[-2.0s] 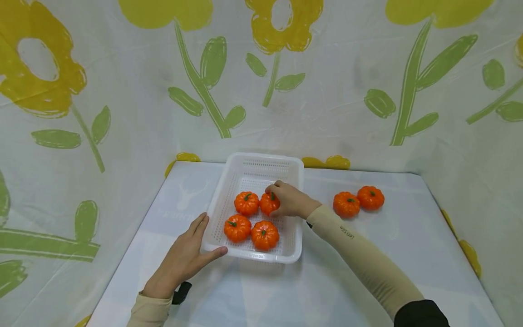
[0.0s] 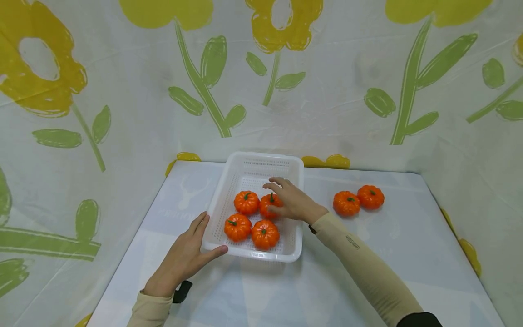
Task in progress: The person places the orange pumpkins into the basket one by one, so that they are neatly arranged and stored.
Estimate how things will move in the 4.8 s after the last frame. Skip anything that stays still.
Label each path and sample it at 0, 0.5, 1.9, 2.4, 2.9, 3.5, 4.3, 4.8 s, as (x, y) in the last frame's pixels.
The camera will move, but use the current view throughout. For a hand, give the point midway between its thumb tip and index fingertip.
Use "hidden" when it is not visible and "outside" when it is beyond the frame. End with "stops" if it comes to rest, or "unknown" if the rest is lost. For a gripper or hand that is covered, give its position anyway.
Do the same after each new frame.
small orange pumpkin: (346, 203) (346, 203) (344, 204) (343, 204) (343, 205) (341, 201) (329, 185) (314, 172)
right hand: (263, 199) (288, 186) (342, 204) (340, 206) (340, 206) (339, 201) (328, 185) (312, 171)

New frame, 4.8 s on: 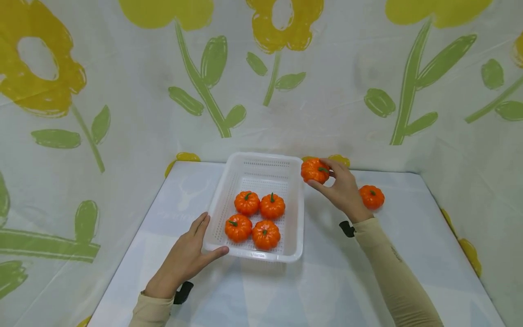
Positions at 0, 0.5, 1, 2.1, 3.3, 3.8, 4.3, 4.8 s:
small orange pumpkin: (315, 172) (288, 160) (264, 158) (253, 180) stops
right hand: (313, 171) (286, 160) (260, 157) (250, 178) (249, 180) (251, 172) (262, 170) (299, 178)

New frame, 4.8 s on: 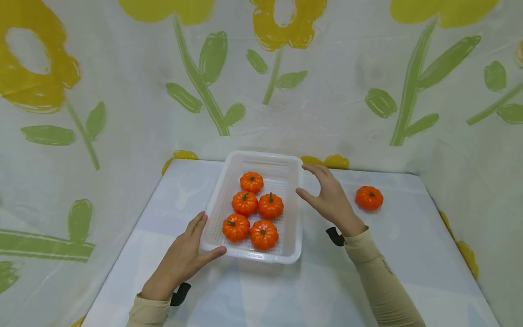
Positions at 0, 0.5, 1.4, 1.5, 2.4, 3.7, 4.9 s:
small orange pumpkin: (369, 198) (369, 198) (368, 198) (368, 198) (366, 197) (351, 189) (316, 163)
right hand: (299, 178) (344, 185) (372, 195) (372, 196) (368, 196) (352, 186) (315, 163)

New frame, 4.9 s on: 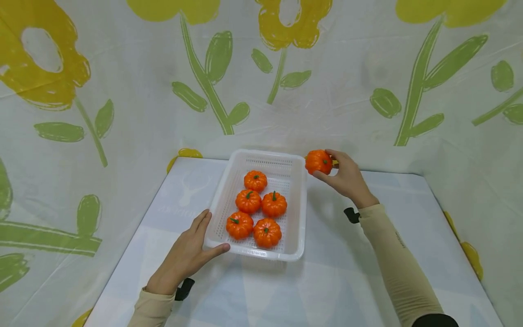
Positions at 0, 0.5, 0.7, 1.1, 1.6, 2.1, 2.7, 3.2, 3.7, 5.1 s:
small orange pumpkin: (320, 163) (300, 153) (292, 154) (282, 165) (277, 178) (277, 181) stops
right hand: (318, 163) (297, 152) (288, 154) (278, 164) (272, 178) (273, 180) (272, 181) (272, 178) (277, 175) (369, 199)

